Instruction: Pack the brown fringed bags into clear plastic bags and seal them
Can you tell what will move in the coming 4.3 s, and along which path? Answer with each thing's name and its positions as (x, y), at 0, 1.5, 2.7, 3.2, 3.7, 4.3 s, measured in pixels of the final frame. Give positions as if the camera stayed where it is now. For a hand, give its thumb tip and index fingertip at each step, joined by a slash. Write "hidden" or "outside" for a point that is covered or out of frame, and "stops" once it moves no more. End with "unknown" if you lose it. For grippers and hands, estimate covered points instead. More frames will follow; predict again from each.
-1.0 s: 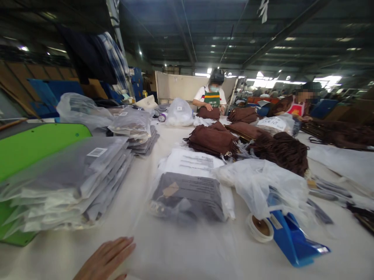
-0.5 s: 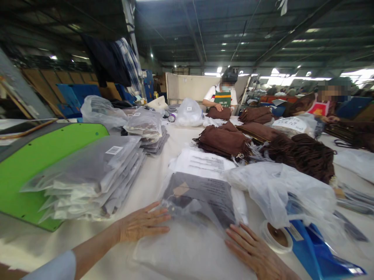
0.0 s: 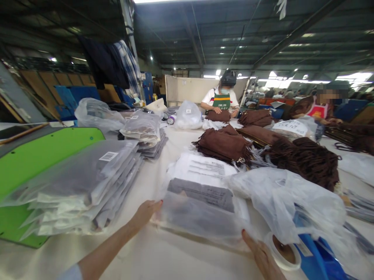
strip of clear tape: hidden hidden outside outside (244, 241) (222, 206)
left hand: (162, 202)/(159, 216) (199, 208)/(202, 197) (196, 208)/(202, 198) (197, 208)/(203, 197) (201, 211)/(205, 197) (202, 212)/(205, 197)
right hand: (260, 251)/(238, 237) (246, 223)/(244, 228) (351, 274)/outside outside (240, 239)/(245, 249) (221, 205)/(228, 209)

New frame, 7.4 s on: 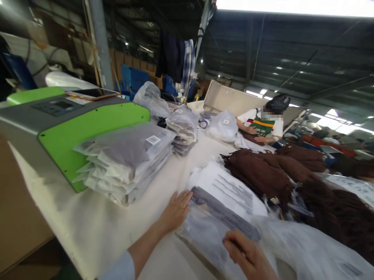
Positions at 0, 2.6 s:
clear plastic bag with a folded brown bag inside: (215, 232) (156, 149)
left hand: (187, 206)/(191, 194) (125, 113)/(130, 116)
right hand: (225, 246)/(226, 257) (179, 148)/(171, 149)

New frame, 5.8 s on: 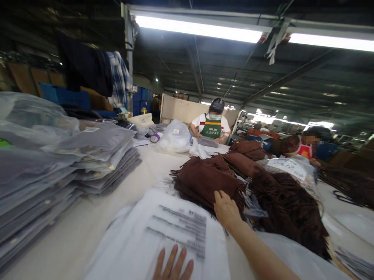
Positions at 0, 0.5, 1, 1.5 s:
brown fringed bag: (207, 179) (209, 179) (181, 218) hidden
right hand: (218, 202)/(215, 194) (214, 190)/(209, 183) (227, 233)/(205, 219) unknown

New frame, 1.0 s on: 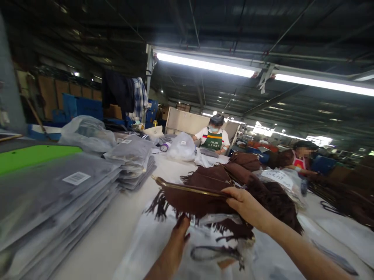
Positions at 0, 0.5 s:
brown fringed bag: (199, 204) outside
right hand: (228, 201)/(217, 198) outside

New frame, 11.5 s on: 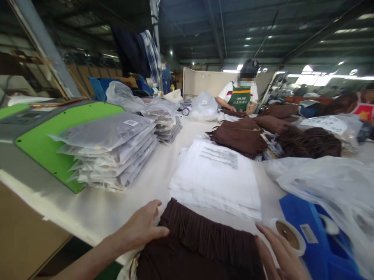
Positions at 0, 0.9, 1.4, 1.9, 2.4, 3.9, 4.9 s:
clear plastic bag with printed text: (215, 175) (213, 172) (214, 171) (213, 173) (213, 172) (213, 179) (212, 182)
left hand: (165, 222)/(166, 206) (197, 180)/(198, 176) (210, 188)/(211, 180) (221, 189)/(219, 183) (215, 181)/(216, 183) (174, 180)/(172, 185) (171, 193)/(170, 208)
right hand: (252, 231)/(250, 214) (221, 187)/(222, 185) (219, 182)/(222, 185) (218, 181)/(222, 184) (219, 180)/(221, 184) (252, 219)/(256, 220) (258, 232)/(255, 237)

